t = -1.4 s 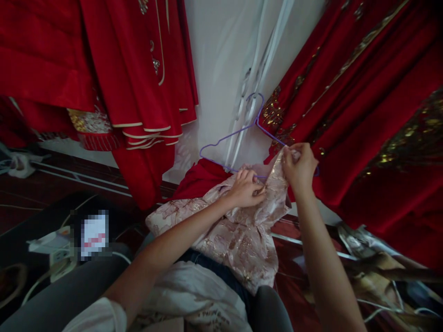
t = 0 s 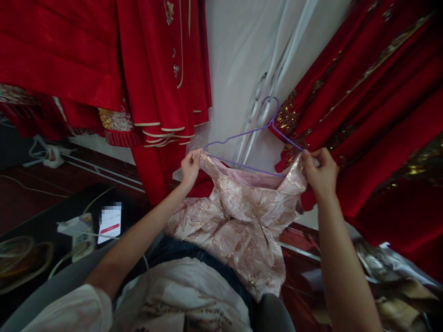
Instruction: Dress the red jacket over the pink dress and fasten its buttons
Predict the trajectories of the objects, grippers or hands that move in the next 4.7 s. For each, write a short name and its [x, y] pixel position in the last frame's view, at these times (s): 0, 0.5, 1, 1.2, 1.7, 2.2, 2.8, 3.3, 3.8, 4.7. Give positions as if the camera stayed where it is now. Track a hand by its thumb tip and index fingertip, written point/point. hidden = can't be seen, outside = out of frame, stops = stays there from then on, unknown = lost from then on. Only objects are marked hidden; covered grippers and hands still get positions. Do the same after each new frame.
pink brocade dress: [239, 219] [238, 216] [240, 215] [241, 215] [244, 215] [250, 215] [249, 222] [242, 225] stops
red jacket with pearl buttons: [199, 186] [199, 186] [203, 182] [203, 182] [198, 172] [218, 162] [220, 173] [216, 175] [220, 166] [253, 158]
left hand: [199, 151]/[201, 151] [231, 140]/[230, 140] [212, 171]/[211, 167] [209, 176]/[204, 170] [215, 140]/[214, 143] [234, 106]/[231, 110] [243, 138]/[237, 135] [244, 142]/[236, 140] [239, 143]/[235, 138] [237, 148]/[228, 139]
right hand: [304, 153]/[310, 160] [291, 151]/[291, 160] [295, 143]/[292, 159] [290, 150]/[292, 158] [300, 150]/[299, 157] [301, 154]/[304, 156] [294, 151]/[298, 167] unknown

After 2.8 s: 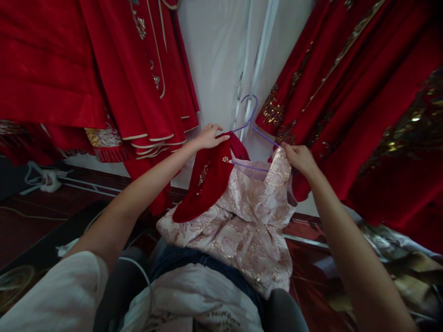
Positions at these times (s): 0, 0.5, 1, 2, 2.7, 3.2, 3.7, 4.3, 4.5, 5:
pink brocade dress: [242, 221] [228, 240] stops
red jacket with pearl buttons: [208, 177] [205, 179] [208, 170] [238, 158] [241, 155] [237, 169] [241, 158] [240, 179] stops
left hand: [231, 139]/[224, 137] [232, 143]/[224, 142] [228, 144]/[224, 140] [226, 149]/[217, 141] [225, 149]/[215, 141] [224, 155]/[217, 138] [220, 168]/[221, 163] [237, 168]/[240, 160] [238, 168]/[237, 163] [239, 169]/[241, 167]

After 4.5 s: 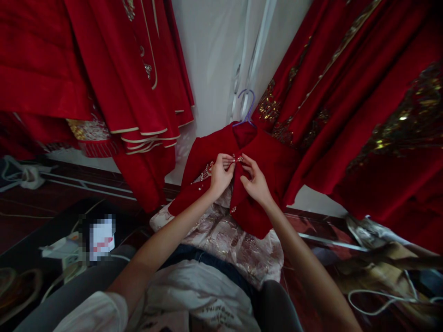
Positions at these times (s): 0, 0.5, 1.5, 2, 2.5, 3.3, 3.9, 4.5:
left hand: [233, 164]/[232, 158] [235, 165]/[236, 162] [237, 164]/[238, 164] [232, 171]/[237, 165] [209, 190]/[208, 187] [211, 177]/[209, 170] [214, 175]/[212, 170] [213, 172]/[212, 169]
right hand: [242, 178]/[243, 155] [245, 164]/[242, 157] [240, 162]/[242, 157] [240, 188]/[243, 166] [259, 179]/[261, 169] [224, 180]/[223, 173] [217, 174]/[219, 170] [218, 171]/[217, 166]

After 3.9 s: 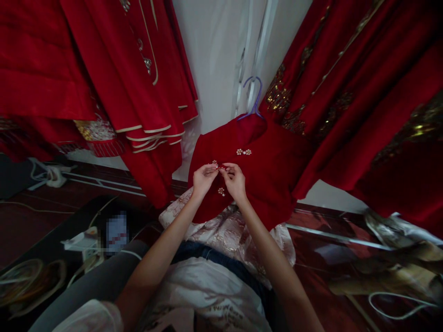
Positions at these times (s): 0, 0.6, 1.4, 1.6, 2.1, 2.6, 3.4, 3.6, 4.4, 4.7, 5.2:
left hand: [219, 171]/[217, 166] [219, 167]/[218, 165] [216, 187]/[214, 185] [221, 196]/[225, 189] stops
right hand: [223, 169]/[224, 165] [223, 166]/[223, 161] [232, 183]/[231, 180] [239, 199]/[237, 192] [224, 196]/[227, 187] [226, 190]/[226, 185] [225, 189]/[225, 185] [225, 189]/[225, 185] [253, 183]/[251, 177] [258, 184]/[256, 177] [249, 179]/[245, 175]

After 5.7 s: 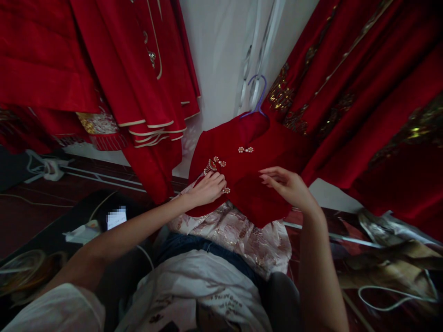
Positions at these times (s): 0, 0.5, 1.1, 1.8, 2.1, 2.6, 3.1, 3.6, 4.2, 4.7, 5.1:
pink brocade dress: [233, 235] [233, 235] [233, 235] [233, 235] [233, 235] [233, 235] [233, 235] [233, 235] [233, 235] [233, 235] [245, 212]
red jacket with pearl buttons: [242, 169] [243, 169] [244, 170] [244, 170] [245, 171] [246, 171] [246, 172] [247, 173] [247, 174] [255, 137] [256, 139]
left hand: [225, 191]/[223, 188] [226, 174]/[226, 173] [223, 166]/[221, 163] [236, 153]/[236, 151] [250, 152]/[249, 150] [250, 146]/[247, 147] [249, 150]/[247, 148] [249, 150]/[249, 148] unknown
right hand: [264, 178]/[259, 173] [272, 176]/[267, 171] [277, 177]/[272, 172] [299, 176]/[292, 171] [303, 178]/[296, 172] [289, 179]/[283, 175] [288, 180]/[282, 175] [285, 180]/[279, 176] [231, 139]/[244, 133] [298, 135]/[301, 139] [305, 132]/[306, 146]

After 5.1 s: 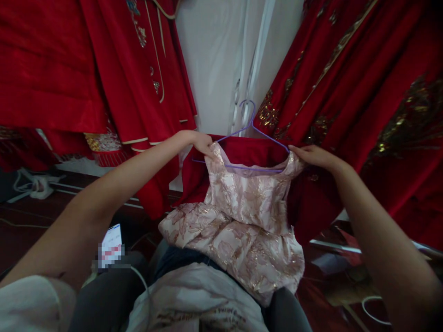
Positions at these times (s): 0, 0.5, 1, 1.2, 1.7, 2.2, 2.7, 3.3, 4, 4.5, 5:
red jacket with pearl buttons: [248, 153] [206, 181] [206, 181] [206, 181] [206, 181] [206, 181] [206, 181] [206, 181] [206, 181] [206, 181] [200, 187]
left hand: [218, 156]/[208, 154] [200, 143]/[200, 152] [225, 170]/[225, 170] [246, 172]/[246, 174] [246, 183]/[245, 185] [242, 182]/[241, 184] [252, 183]/[247, 185] [223, 165]/[222, 167] [192, 162]/[194, 165] [210, 143]/[210, 144] [204, 186]/[204, 176]
right hand: [289, 146]/[292, 158] [301, 155]/[299, 157] [287, 175]/[286, 176] [285, 174]/[283, 178] [318, 180]/[321, 183] [329, 178]/[330, 176] [297, 148]/[295, 148] [283, 148]/[285, 154] [287, 144]/[293, 150] [284, 146]/[289, 154] [280, 147]/[285, 156]

